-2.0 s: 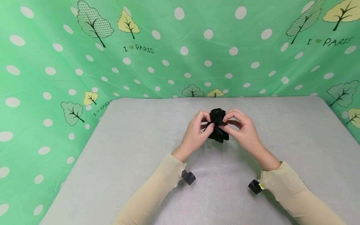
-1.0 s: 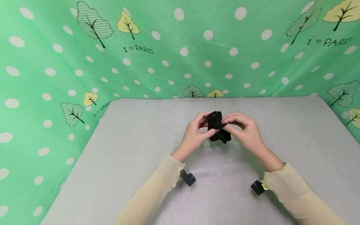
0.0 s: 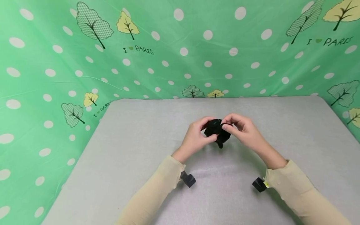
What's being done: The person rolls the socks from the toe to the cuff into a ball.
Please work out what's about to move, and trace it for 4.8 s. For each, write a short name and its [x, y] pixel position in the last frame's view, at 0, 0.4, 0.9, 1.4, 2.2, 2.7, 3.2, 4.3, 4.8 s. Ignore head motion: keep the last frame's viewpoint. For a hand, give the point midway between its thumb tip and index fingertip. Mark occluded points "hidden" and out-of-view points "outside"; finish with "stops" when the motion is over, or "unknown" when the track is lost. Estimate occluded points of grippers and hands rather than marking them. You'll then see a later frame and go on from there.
pair of black socks: [217, 132] [217, 135] [220, 138] [223, 154] [213, 135] [222, 139] [220, 137] [219, 138] [212, 128]
left hand: [216, 128] [216, 131] [220, 138] [221, 149] [213, 132] [221, 142] [218, 136] [219, 137] [209, 128]
right hand: [222, 126] [220, 132] [223, 127] [250, 111] [223, 131] [225, 123] [220, 126] stops

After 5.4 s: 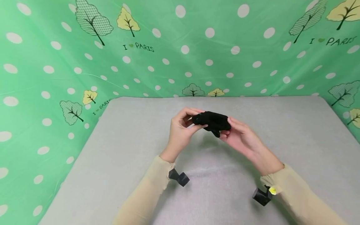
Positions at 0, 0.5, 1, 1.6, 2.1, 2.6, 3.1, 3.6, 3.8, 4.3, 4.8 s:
pair of black socks: [213, 122] [204, 118] [208, 124] [207, 123] [206, 123] [205, 124] [202, 122] [202, 123] [200, 123] [206, 124] [204, 125]
left hand: [202, 121] [192, 116] [197, 121] [199, 120] [201, 119] [204, 119] [203, 115] [201, 118] [199, 116] [203, 120] [201, 120]
right hand: [224, 120] [219, 121] [210, 123] [215, 125] [213, 127] [213, 127] [212, 131] [214, 131] [212, 135] [217, 129] [212, 136]

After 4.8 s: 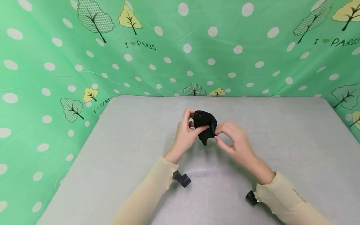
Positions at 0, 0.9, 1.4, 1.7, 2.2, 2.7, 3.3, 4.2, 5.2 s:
left hand: [202, 120] [205, 121] [208, 123] [207, 125] [204, 123] [210, 123] [205, 121] [206, 123] [204, 121]
right hand: [213, 137] [220, 127] [222, 122] [220, 127] [217, 130] [219, 126] [214, 134] [216, 128] [215, 132]

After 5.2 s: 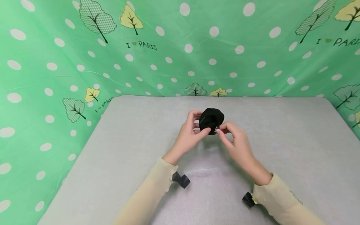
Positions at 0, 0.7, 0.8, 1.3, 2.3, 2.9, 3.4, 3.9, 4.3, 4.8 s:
pair of black socks: [212, 121] [205, 123] [205, 123] [206, 123] [215, 129] [216, 131] [217, 131] [218, 131] [218, 132] [218, 136]
left hand: [205, 121] [202, 122] [201, 121] [202, 121] [209, 128] [209, 130] [207, 127] [210, 131] [212, 133] [212, 136]

